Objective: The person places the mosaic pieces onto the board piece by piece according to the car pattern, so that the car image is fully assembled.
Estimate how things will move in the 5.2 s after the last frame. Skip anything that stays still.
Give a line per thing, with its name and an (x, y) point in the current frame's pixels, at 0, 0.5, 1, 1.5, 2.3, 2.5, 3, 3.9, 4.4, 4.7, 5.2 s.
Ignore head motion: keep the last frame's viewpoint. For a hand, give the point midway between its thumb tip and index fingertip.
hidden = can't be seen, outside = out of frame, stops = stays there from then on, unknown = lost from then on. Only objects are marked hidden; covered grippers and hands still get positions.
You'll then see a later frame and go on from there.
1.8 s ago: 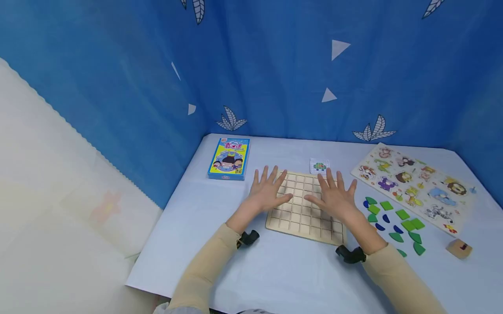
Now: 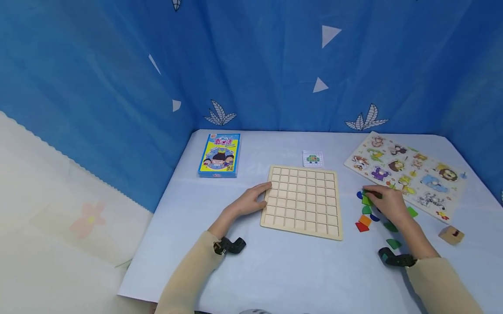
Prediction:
dark green quarter-circle tile: (365, 192) (365, 190) (366, 186) (340, 178) (311, 186) stops
right hand: (369, 192) (369, 192) (370, 185) (344, 178) (312, 186) (311, 188) (311, 189) (311, 189) (310, 189) (312, 187) (349, 186)

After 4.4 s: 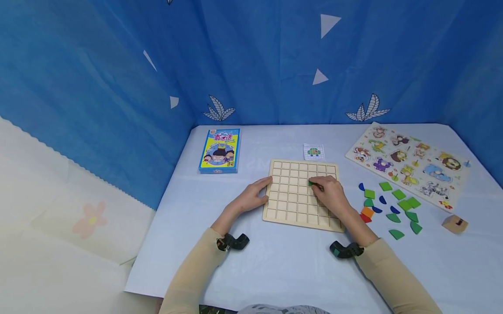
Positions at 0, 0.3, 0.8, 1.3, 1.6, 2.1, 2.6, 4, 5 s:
light green square tile: (369, 194) (369, 194) (369, 194) (369, 194) (369, 194) (365, 187) (332, 177) (303, 182) (303, 181)
right hand: (312, 183) (313, 181) (351, 179) (376, 195) (375, 196) (369, 188) (335, 177) (304, 182) (314, 173)

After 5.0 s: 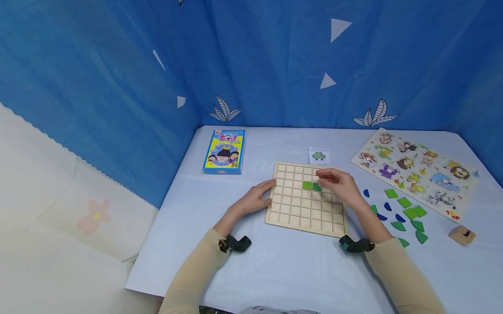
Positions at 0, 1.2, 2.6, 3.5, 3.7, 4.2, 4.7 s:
dark green quarter-circle tile: (374, 209) (374, 209) (352, 182) (298, 182) (297, 184) stops
right hand: (319, 177) (379, 205) (356, 184) (301, 182) (299, 183) stops

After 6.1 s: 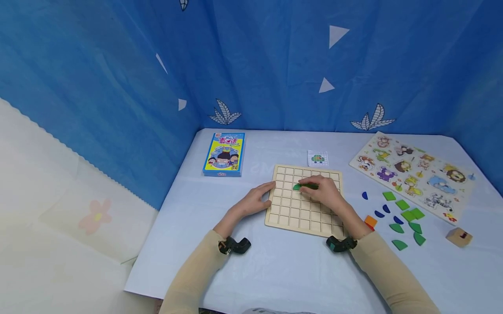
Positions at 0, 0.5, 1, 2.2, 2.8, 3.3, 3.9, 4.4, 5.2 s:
dark green quarter-circle tile: (397, 229) (397, 229) (397, 229) (387, 217) (382, 207) (382, 206) (380, 207) (377, 188) (294, 186)
right hand: (301, 186) (336, 183) (394, 197) (393, 220) (385, 211) (389, 207) (385, 209) (380, 188) (296, 186)

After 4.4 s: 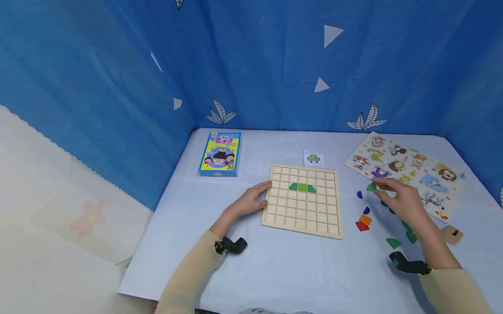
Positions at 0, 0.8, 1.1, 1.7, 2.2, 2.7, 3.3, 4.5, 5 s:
dark green quarter-circle tile: (372, 188) (290, 185) (285, 191) stops
light green square tile: (383, 195) (383, 195) (383, 195) (383, 195) (383, 195) (383, 195) hidden (381, 194) (373, 184)
right hand: (374, 187) (292, 185) (286, 191) (283, 193) (283, 193) (286, 191) (356, 180) (385, 196) (376, 183)

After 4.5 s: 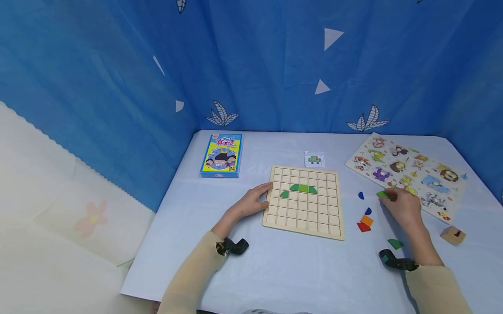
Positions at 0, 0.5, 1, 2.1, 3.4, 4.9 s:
light green square tile: (383, 194) (374, 184) (317, 184) (294, 195) stops
right hand: (387, 197) (378, 184) (319, 186) (294, 196) (369, 199) (377, 217)

